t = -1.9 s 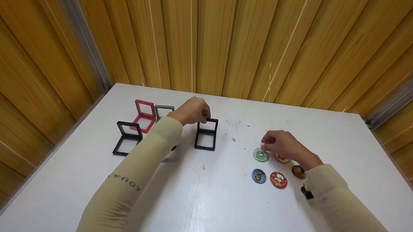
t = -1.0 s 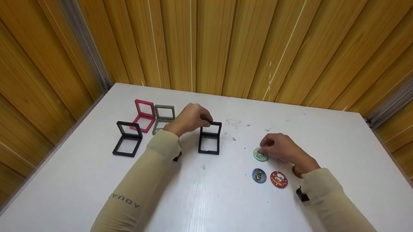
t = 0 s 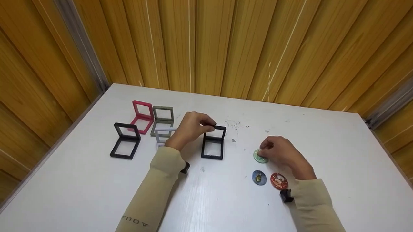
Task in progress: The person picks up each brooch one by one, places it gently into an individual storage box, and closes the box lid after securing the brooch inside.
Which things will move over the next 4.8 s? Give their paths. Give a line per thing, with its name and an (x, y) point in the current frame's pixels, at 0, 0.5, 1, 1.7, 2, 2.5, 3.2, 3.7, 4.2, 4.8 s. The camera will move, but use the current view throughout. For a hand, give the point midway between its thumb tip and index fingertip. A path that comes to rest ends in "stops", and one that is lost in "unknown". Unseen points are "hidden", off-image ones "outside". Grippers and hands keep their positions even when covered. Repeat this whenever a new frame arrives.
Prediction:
black hinged display box: (214, 142) (215, 143) (217, 144) (217, 144) (219, 145) (221, 146) (223, 146) (225, 148) stops
round green brooch: (261, 156) (260, 157) (261, 158) (261, 157) (259, 152) (252, 146) (243, 147) (237, 148) (232, 150) (229, 151)
left hand: (218, 129) (220, 130) (221, 132) (220, 132) (222, 133) (224, 134) (226, 134) (228, 135) stops
right hand: (263, 154) (263, 155) (265, 156) (266, 153) (265, 148) (259, 143) (251, 143) (245, 145) (240, 147) (238, 148)

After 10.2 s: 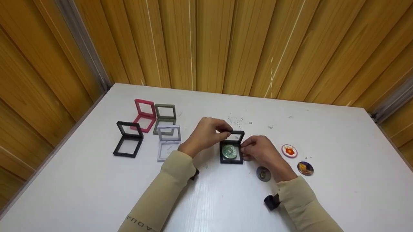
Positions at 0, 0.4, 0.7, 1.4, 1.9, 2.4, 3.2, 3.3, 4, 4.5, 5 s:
left hand: (234, 135) (234, 138) (233, 143) (234, 154) (233, 158) (231, 159) (222, 141) (222, 144) (225, 148) stops

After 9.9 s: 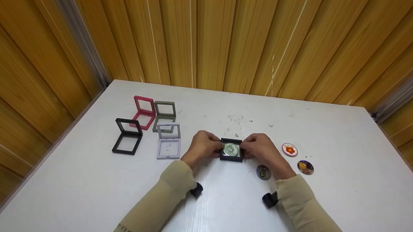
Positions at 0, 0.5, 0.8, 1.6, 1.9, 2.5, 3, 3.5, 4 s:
black hinged display box: (232, 150) (233, 148) (234, 147) (234, 145) (234, 145) (237, 142) (239, 140) (243, 137) (247, 134)
round green brooch: (231, 150) (232, 148) (233, 147) (233, 145) (233, 144) (235, 141) (238, 139) (243, 136) (247, 134)
left hand: (226, 147) (228, 145) (228, 144) (219, 120) (214, 116) (206, 111) (195, 107) (185, 109) (181, 116)
right hand: (245, 148) (247, 146) (248, 145) (248, 143) (248, 142) (250, 140) (253, 138) (257, 135) (262, 132)

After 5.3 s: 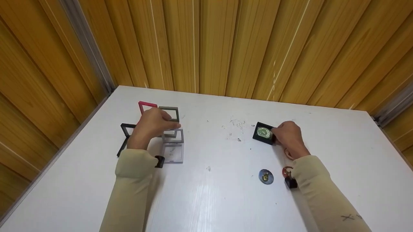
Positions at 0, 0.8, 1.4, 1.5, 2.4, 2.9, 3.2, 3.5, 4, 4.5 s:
black hinged display box: (265, 133) (272, 132) (279, 132) (280, 132) (294, 132) (305, 133) (310, 134) stops
round green brooch: (264, 133) (271, 131) (278, 131) (280, 131) (294, 131) (304, 133) (309, 133) (312, 134) stops
pale lavender hinged display box: (173, 145) (173, 145) (173, 145) (172, 144) (174, 143) (176, 143) (177, 143) (180, 143) (183, 143) (185, 143)
left hand: (179, 126) (177, 129) (174, 132) (173, 132) (174, 131) (175, 131) (177, 131) (180, 130) (183, 131) (186, 131)
right hand: (278, 133) (286, 132) (293, 133) (295, 132) (310, 134) (321, 135) (326, 135) (329, 136) (329, 135) (333, 133)

